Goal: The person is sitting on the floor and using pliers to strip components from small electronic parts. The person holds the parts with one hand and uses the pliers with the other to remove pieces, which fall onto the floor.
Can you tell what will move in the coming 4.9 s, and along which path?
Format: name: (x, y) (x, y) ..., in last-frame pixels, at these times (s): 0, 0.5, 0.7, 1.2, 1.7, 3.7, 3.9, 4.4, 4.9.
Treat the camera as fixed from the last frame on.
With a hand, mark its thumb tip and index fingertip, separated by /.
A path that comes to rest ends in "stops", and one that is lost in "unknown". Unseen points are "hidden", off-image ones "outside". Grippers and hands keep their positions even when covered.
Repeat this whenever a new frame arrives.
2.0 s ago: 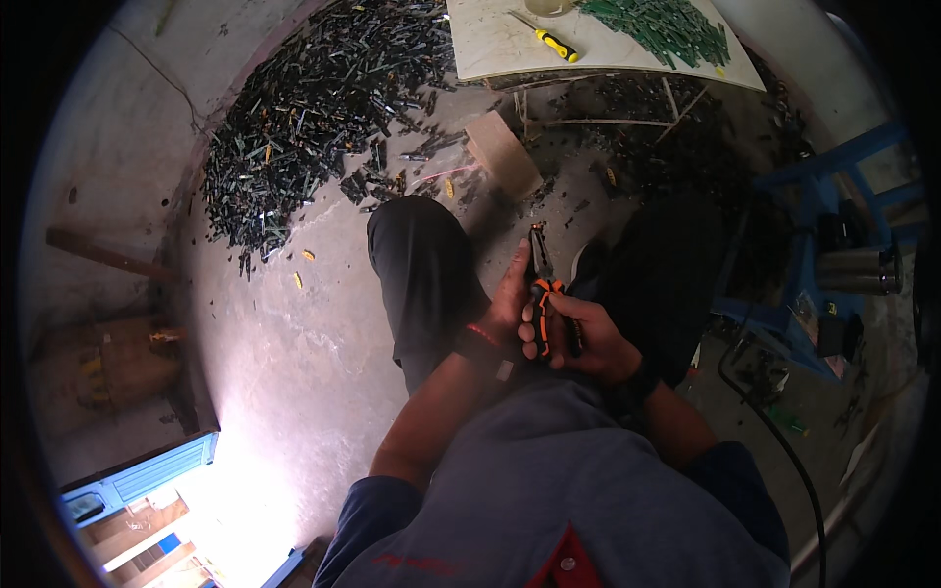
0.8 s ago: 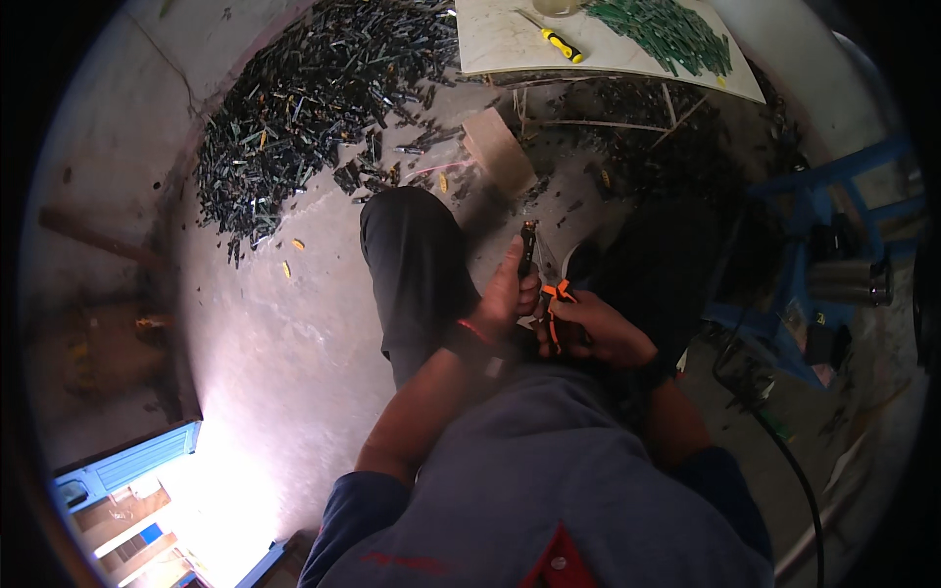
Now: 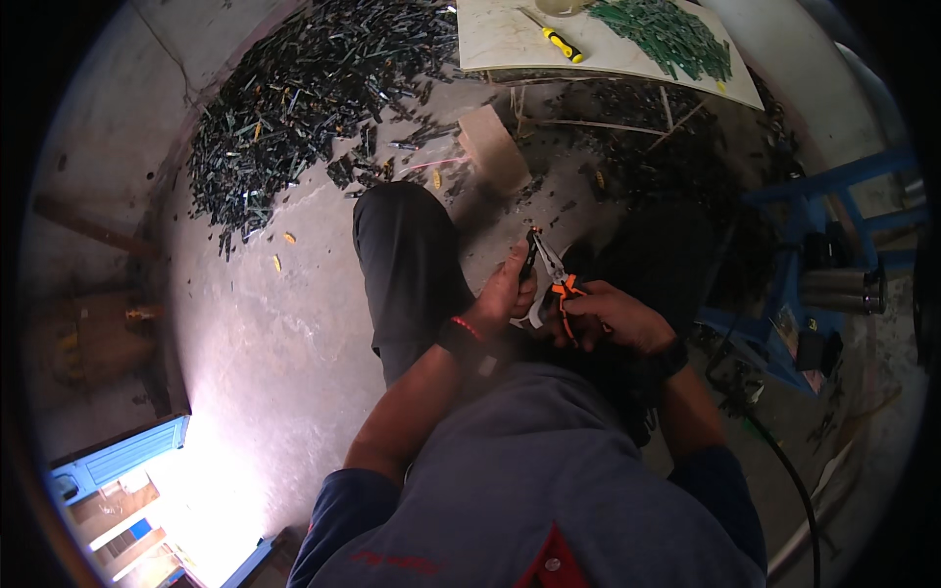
orange and black needle-nose pliers: (563, 284) (566, 282) (564, 280) (568, 283) (563, 274) (576, 259) (578, 260) (576, 258) (568, 267)
slim black electronic part: (529, 256) (529, 257) (527, 257) (530, 254) (523, 250) (525, 239) stops
right hand: (568, 305)/(553, 315) (572, 301)/(564, 322) (571, 300)/(566, 320) (570, 308)/(567, 315) (565, 296)/(572, 283) (592, 279)/(597, 266) (593, 278)/(597, 265) (587, 275)/(593, 261) (563, 287)/(569, 299)

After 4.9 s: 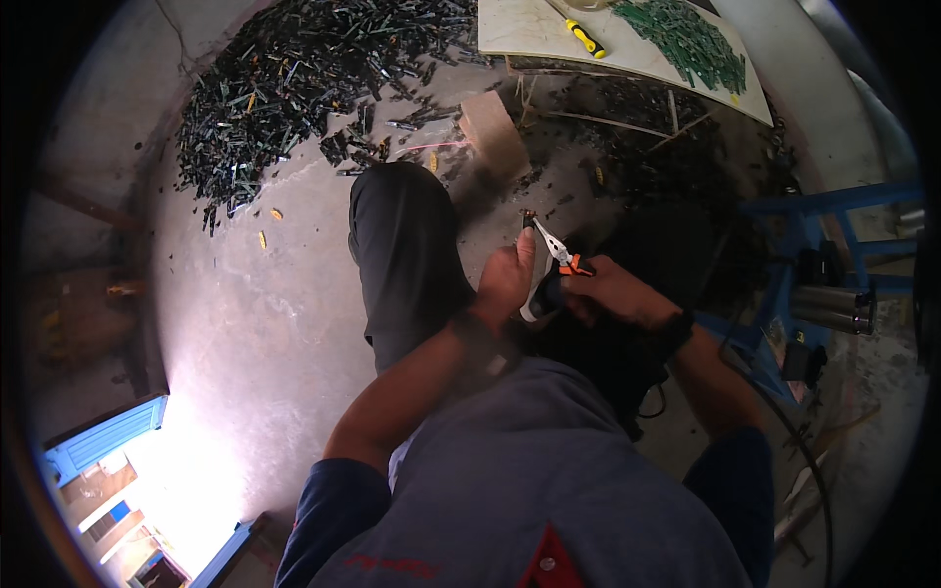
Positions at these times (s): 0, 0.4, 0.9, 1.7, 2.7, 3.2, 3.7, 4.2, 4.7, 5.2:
orange and black needle-nose pliers: (572, 263) (573, 280) (578, 267) (581, 252) (575, 248) (575, 253) (545, 345) (580, 264) (578, 255) (577, 255)
slim black electronic part: (528, 228) (543, 239) (539, 239) (529, 232) (525, 227) (525, 233) (539, 249) (528, 237) stops
right hand: (566, 283)/(570, 295) (582, 289)/(582, 319) (568, 285)/(569, 285) (588, 274)/(597, 249) (586, 262)/(597, 257) (581, 271)/(593, 270) (553, 347)/(545, 368) (582, 283)/(592, 265) (584, 276)/(593, 253) (586, 276)/(595, 262)

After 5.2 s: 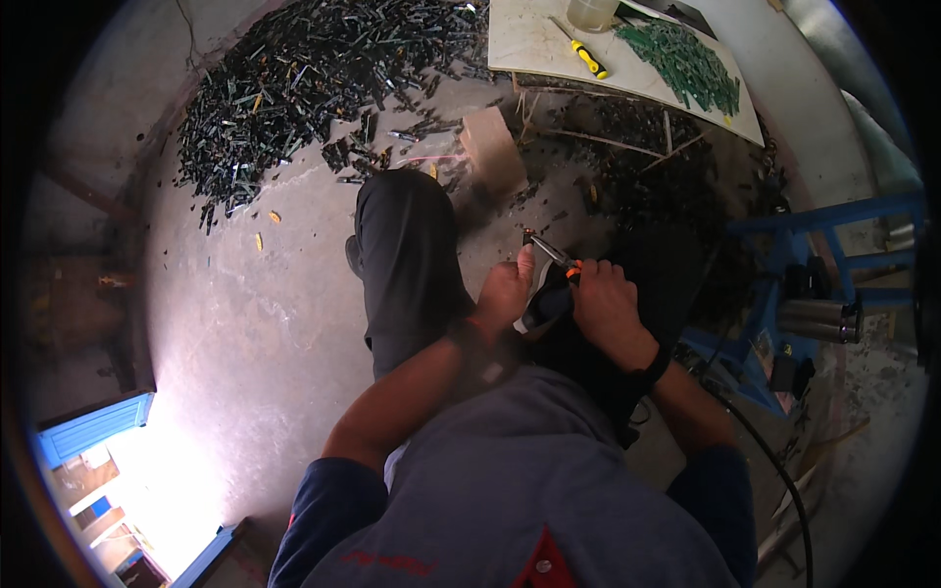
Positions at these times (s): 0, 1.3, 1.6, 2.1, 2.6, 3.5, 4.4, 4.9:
orange and black needle-nose pliers: (572, 268) (579, 267) (575, 265) (572, 264) (574, 258) (576, 264) (592, 267) (570, 269)

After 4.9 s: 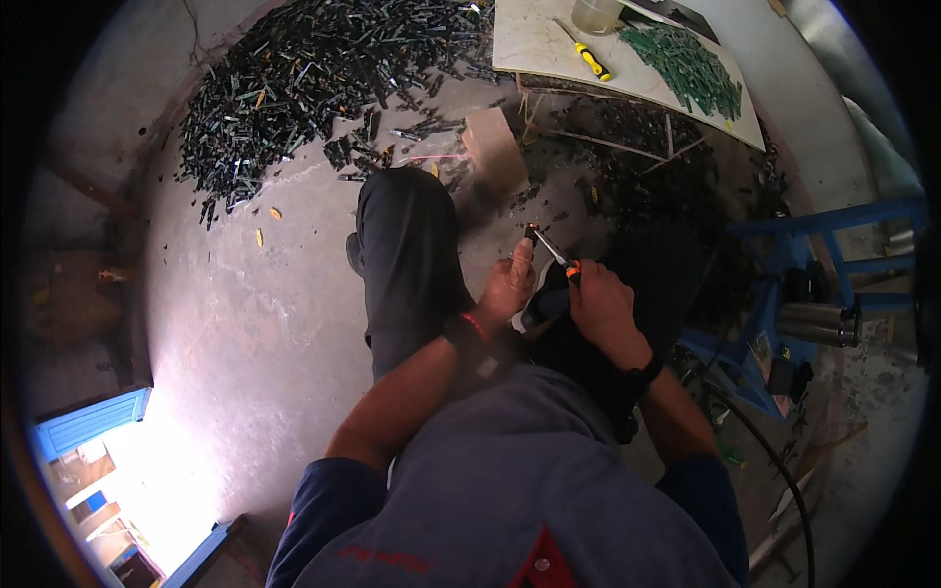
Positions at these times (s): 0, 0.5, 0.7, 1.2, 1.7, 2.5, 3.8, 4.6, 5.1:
orange and black needle-nose pliers: (570, 269) (574, 265) (574, 266) (569, 264) (566, 267) (590, 263) (571, 274) (575, 267) (573, 264)
right hand: (574, 289)/(584, 270) (582, 286)/(591, 264) (582, 287)/(590, 267) (579, 281)/(588, 273) (569, 280)/(581, 278) (577, 269)/(572, 284) (568, 289)/(578, 283) (583, 288)/(591, 270) (583, 281)/(590, 266)

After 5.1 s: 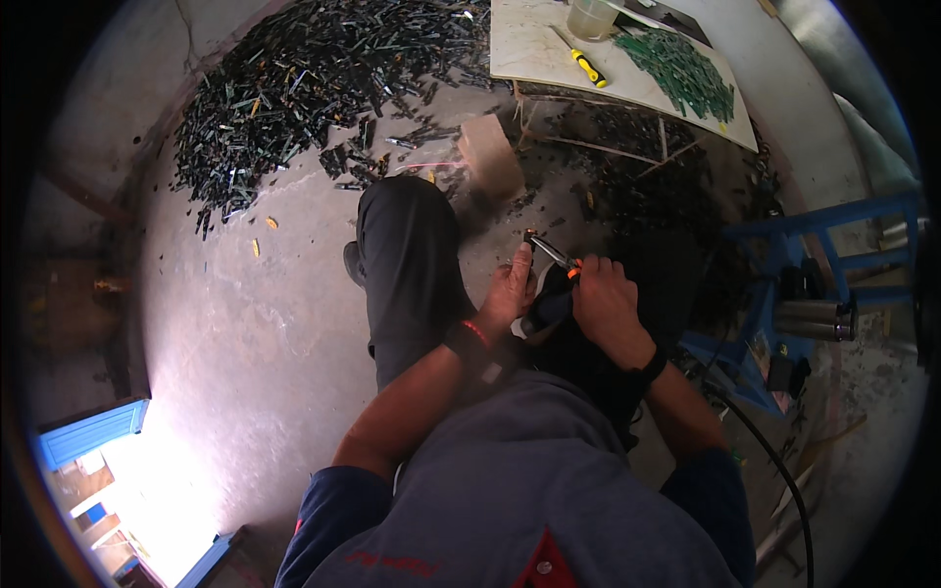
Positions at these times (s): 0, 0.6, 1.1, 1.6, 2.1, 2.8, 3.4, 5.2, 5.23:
orange and black needle-nose pliers: (572, 269) (572, 268) (573, 273) (567, 296) (577, 276) (571, 273) (573, 271) (571, 275) (569, 278)
right hand: (583, 286)/(589, 271) (588, 282)/(592, 272) (581, 288)/(590, 279) (570, 319)/(567, 340) (569, 292)/(575, 282) (579, 293)/(583, 271) (587, 287)/(589, 276) (565, 290)/(568, 292) (565, 291)/(569, 290)

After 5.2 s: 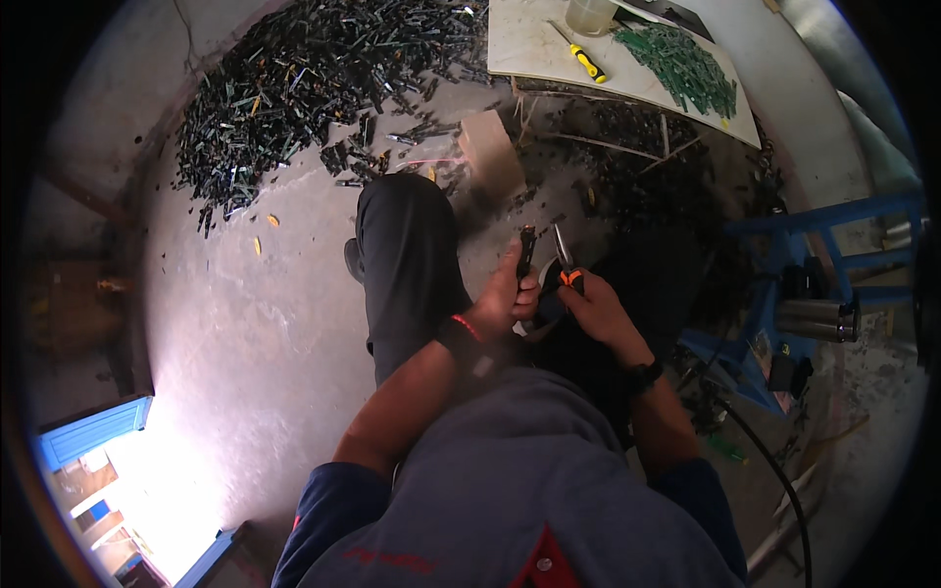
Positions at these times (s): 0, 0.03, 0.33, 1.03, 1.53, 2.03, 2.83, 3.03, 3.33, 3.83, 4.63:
right hand: (564, 289)/(568, 290) (564, 289)/(569, 288) (559, 293)/(567, 284) (565, 289)/(570, 271) (568, 286)/(572, 273) (562, 288)/(568, 281) (564, 295)/(547, 311) (564, 296)/(546, 313) (565, 298)/(545, 314) (564, 298)/(546, 317) (566, 295)/(552, 330)

